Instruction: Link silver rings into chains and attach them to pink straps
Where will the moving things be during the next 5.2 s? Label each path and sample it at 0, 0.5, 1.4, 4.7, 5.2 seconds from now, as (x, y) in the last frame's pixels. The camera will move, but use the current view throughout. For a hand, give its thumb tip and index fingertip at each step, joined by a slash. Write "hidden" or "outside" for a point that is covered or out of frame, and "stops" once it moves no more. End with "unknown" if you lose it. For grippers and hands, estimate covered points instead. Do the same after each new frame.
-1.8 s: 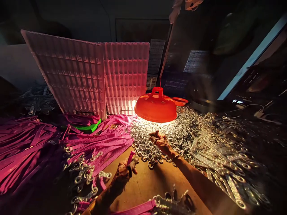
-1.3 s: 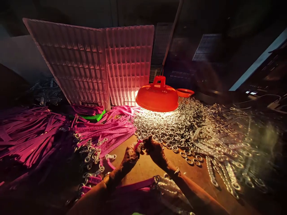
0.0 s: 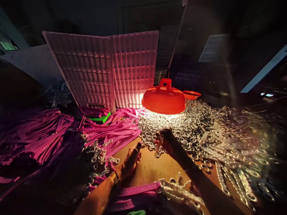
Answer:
pink strap with silver end fittings: (134, 152) (144, 146) (144, 172) hidden hidden
short silver chain: (158, 148) (151, 147) (151, 175) hidden hidden
right hand: (161, 133)/(160, 133) (149, 143)/(146, 146) (149, 187)/(146, 170) (149, 128)/(147, 128) (149, 117)/(147, 117)

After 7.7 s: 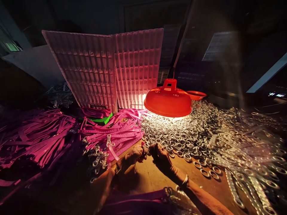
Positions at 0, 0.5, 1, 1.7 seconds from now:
pink strap with silver end fittings: (115, 155) (120, 154) (121, 161) (116, 171)
short silver chain: hidden hidden (165, 168) (159, 191)
left hand: (149, 148)/(148, 152) (145, 143)/(145, 147) (152, 149)/(149, 154) (156, 180)/(150, 192)

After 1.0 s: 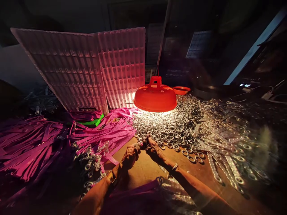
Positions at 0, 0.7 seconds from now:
pink strap with silver end fittings: (113, 160) (109, 170)
short silver chain: (156, 160) (151, 182)
left hand: (143, 144)/(141, 149) (147, 172)/(142, 184)
right hand: (144, 143)/(145, 145) (150, 191)/(148, 178)

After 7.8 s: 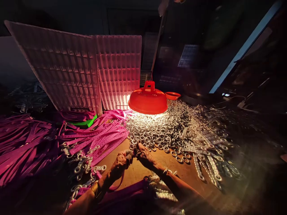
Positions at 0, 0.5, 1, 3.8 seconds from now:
pink strap with silver end fittings: (121, 180) (108, 191) (99, 194) hidden
left hand: (135, 154)/(132, 159) (134, 163)/(130, 173) (138, 187)/(137, 207) (117, 144)/(118, 139)
right hand: (135, 148)/(137, 152) (135, 180)/(133, 169) (138, 197)/(139, 197) (153, 155)/(146, 149)

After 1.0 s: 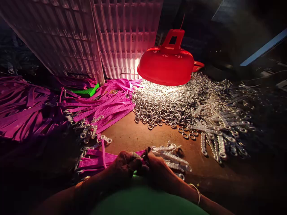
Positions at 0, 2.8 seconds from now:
left hand: (144, 160)/(141, 174) (121, 116)/(122, 111)
right hand: (142, 164)/(142, 163) (159, 129)/(152, 123)

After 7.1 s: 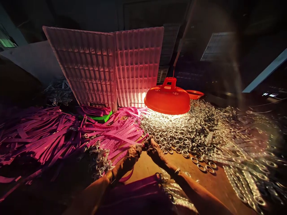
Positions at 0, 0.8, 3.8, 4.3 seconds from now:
pink strap with silver end fittings: (130, 175) (132, 194) hidden hidden
pink strap with silver end fittings: hidden hidden (143, 170) (137, 155)
left hand: (141, 148)/(138, 152) (153, 174)/(143, 183) unknown

